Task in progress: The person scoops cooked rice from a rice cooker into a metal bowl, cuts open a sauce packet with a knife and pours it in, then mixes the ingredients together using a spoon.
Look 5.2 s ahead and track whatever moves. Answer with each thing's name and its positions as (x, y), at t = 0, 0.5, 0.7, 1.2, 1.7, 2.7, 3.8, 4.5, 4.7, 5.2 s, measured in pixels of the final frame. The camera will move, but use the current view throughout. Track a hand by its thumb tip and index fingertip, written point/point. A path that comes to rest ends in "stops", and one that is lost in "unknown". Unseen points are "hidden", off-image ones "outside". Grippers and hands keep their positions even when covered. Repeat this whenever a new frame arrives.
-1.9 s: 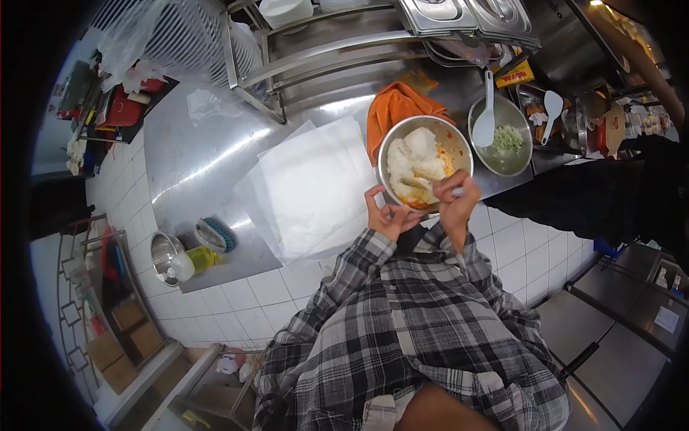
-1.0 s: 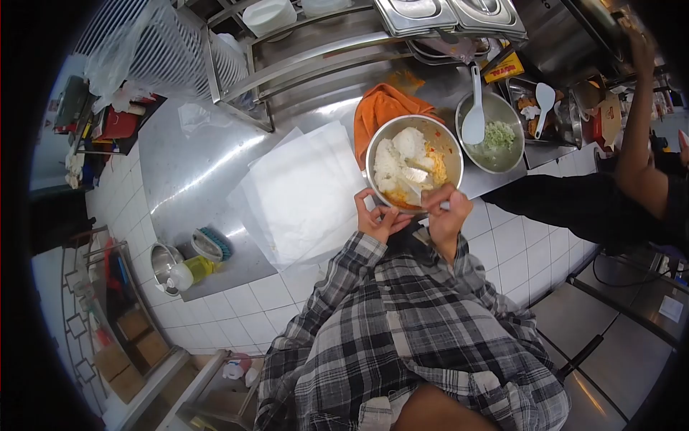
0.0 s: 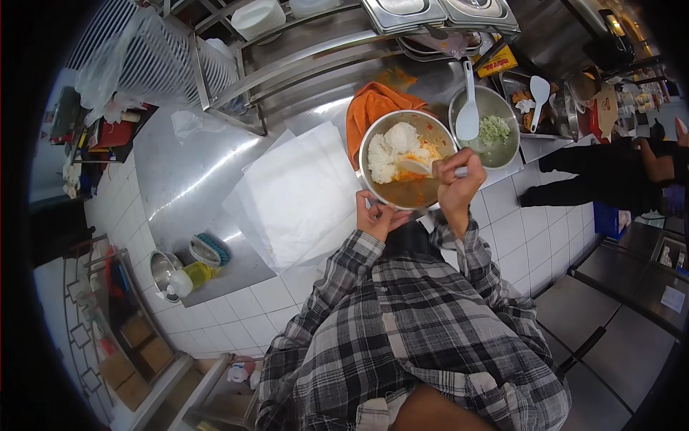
white plastic rice spoon: (426, 169) (423, 164) (433, 148) (416, 180) (417, 168) (390, 152) hidden hidden hidden hidden
metal bowl of rice and sauce: (408, 161) (407, 159) (409, 160) (409, 158) (410, 156) (395, 147) hidden hidden hidden hidden
left hand: (392, 202)/(379, 194) (395, 200)/(381, 194) (395, 202)/(381, 196) (400, 205)/(383, 195) (395, 200)/(381, 190) (484, 212)/(476, 217) (625, 194)/(621, 192) (624, 185)/(620, 183) (630, 182)/(625, 181) (639, 189)/(635, 188)
right hand: (472, 154)/(446, 169) (463, 140)/(443, 152) (472, 126)/(451, 135) (422, 188)/(411, 199) (455, 150)/(433, 167) (543, 279)/(544, 278) (584, 259)/(581, 260) (630, 218)/(628, 219) (628, 230)/(626, 231) (628, 231)/(626, 231)

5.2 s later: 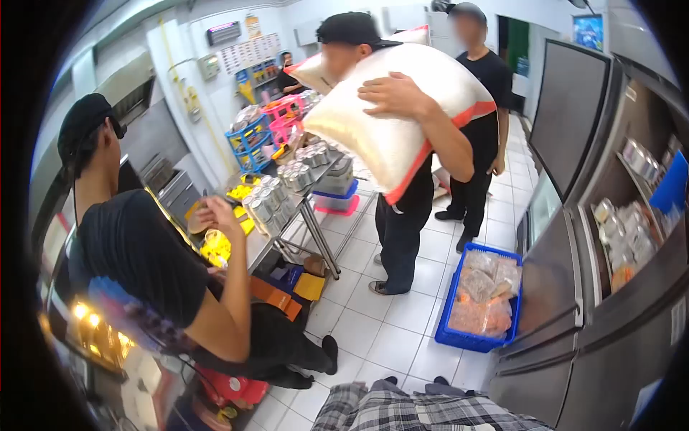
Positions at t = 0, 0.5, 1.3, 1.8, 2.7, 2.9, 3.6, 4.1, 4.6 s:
left hand: (368, 362)/(365, 364) (399, 406)/(396, 409) outside outside unknown
right hand: (465, 383)/(465, 383) (500, 366)/(500, 370) (466, 419)/(466, 419) (466, 392)/(458, 399) outside outside (538, 243)/(531, 246) (513, 227)/(506, 232) (439, 245)/(438, 249)

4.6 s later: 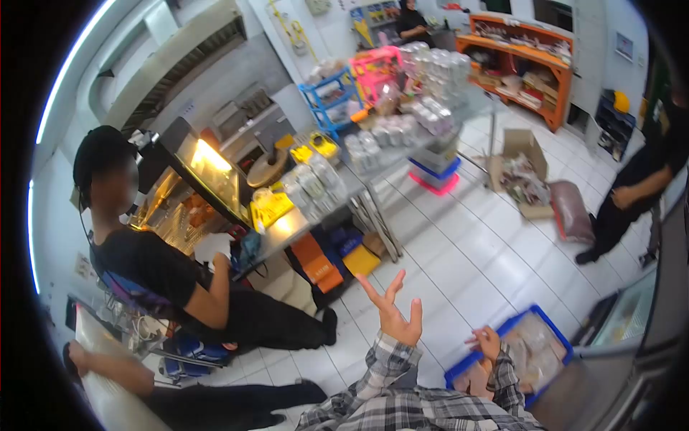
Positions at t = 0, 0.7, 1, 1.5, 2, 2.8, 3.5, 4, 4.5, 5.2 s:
orange sauce packet: hidden hidden hidden hidden (356, 58) (356, 49) (286, 111) (193, 253) (144, 354) (128, 396)
left hand: (417, 299)/(379, 273) (365, 169)/(366, 162) (373, 124)/(373, 122) (368, 123)/(366, 125) (367, 124)/(364, 125) (361, 132)/(357, 135) (290, 119)/(281, 123) (197, 260)/(195, 266) (143, 363)/(145, 366) (132, 399)/(132, 401)
right hand: (477, 331)/(474, 332) (432, 135)/(430, 146) (394, 51)/(393, 54) (354, 56)/(355, 58) (360, 61)/(352, 56) (353, 43)/(348, 39) (283, 106)/(270, 102) (186, 240)/(176, 237) (139, 351)/(137, 349) (125, 392)/(122, 390)

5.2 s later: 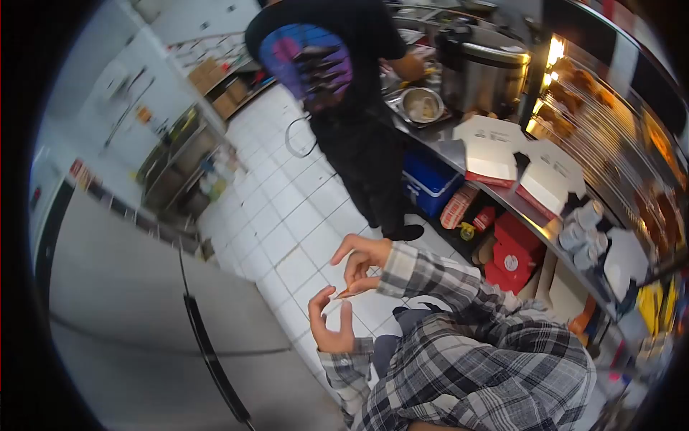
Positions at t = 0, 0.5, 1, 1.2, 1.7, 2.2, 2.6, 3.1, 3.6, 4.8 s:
orange sauce packet: (343, 293) (442, 237) (566, 266) (593, 269) (611, 227) (608, 228) (608, 228) (617, 233) (619, 234) (636, 225)
yellow-handled knife: (653, 300) (653, 300) (653, 300) (653, 300) (653, 300) (621, 229) (636, 233) (644, 242) (633, 236) (631, 237)
left hand: (347, 304)/(335, 297) (440, 237)/(436, 234) (564, 258)/(565, 255) (589, 263)/(589, 260) (612, 222)/(610, 219) (606, 222)/(605, 216) (610, 223)/(607, 220) (620, 225)/(617, 223) (620, 226)/(618, 225) (637, 216)/(634, 216)
right hand: (353, 292)/(337, 265) (446, 239)/(457, 215) (570, 279)/(583, 273) (601, 276)/(611, 269) (654, 242)/(656, 235) (637, 239)/(637, 233) (663, 232)/(663, 227) (669, 218)/(669, 219) (667, 213)/(660, 220) (663, 216)/(659, 225)

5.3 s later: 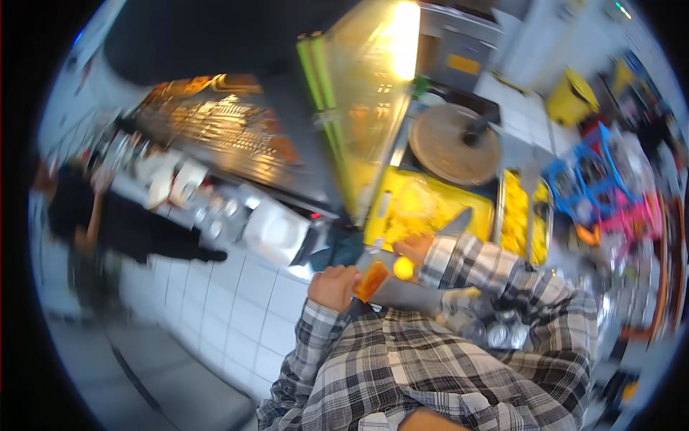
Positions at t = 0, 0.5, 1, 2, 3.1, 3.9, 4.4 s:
orange sauce packet: (371, 280) (198, 404) (102, 357) (57, 274) (101, 140) (106, 140) (107, 138)
left hand: (357, 279)/(354, 280) (198, 406)/(203, 405) (103, 360)/(107, 361) (57, 277)/(59, 277) (100, 144)/(102, 140) (106, 143)/(108, 144) (107, 142)/(109, 143)
right hand: (401, 275)/(397, 253) (358, 307)/(348, 287) (147, 347)/(143, 338) (152, 294)/(157, 291) (88, 128)/(89, 127) (88, 138)/(90, 135) (94, 135)/(95, 133)

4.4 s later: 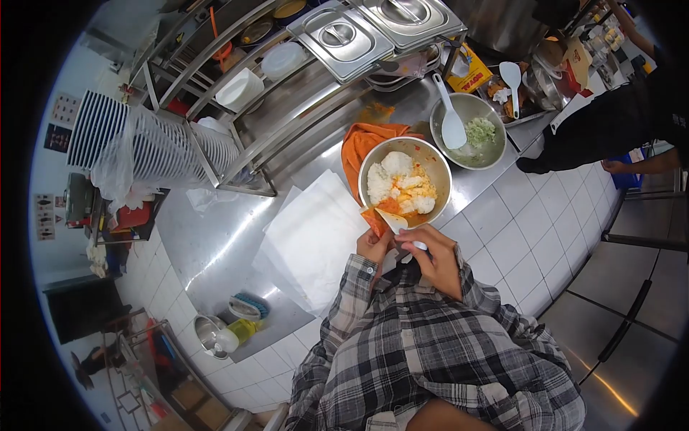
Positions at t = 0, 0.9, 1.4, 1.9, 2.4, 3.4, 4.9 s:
white plastic rice spoon: (399, 226) (476, 197) (498, 194) (475, 166) (485, 161) (473, 179) (465, 186)
orange sauce packet: (375, 220) (388, 222) (375, 147) stops
metal bowl of rice and sauce: (405, 183) (405, 183) (405, 183) (451, 183) stops
left hand: (389, 228)/(390, 224) (396, 241)/(391, 233) (379, 183)/(364, 183) (418, 197)/(408, 191) (432, 214)/(417, 211) (434, 214)/(424, 213) (430, 210)/(422, 211)
right hand: (410, 246)/(405, 239) (512, 182)/(500, 187) (531, 143)/(515, 149) (477, 124)/(469, 139) (513, 127)/(501, 137) (488, 135)/(482, 160) (459, 130)/(462, 154)

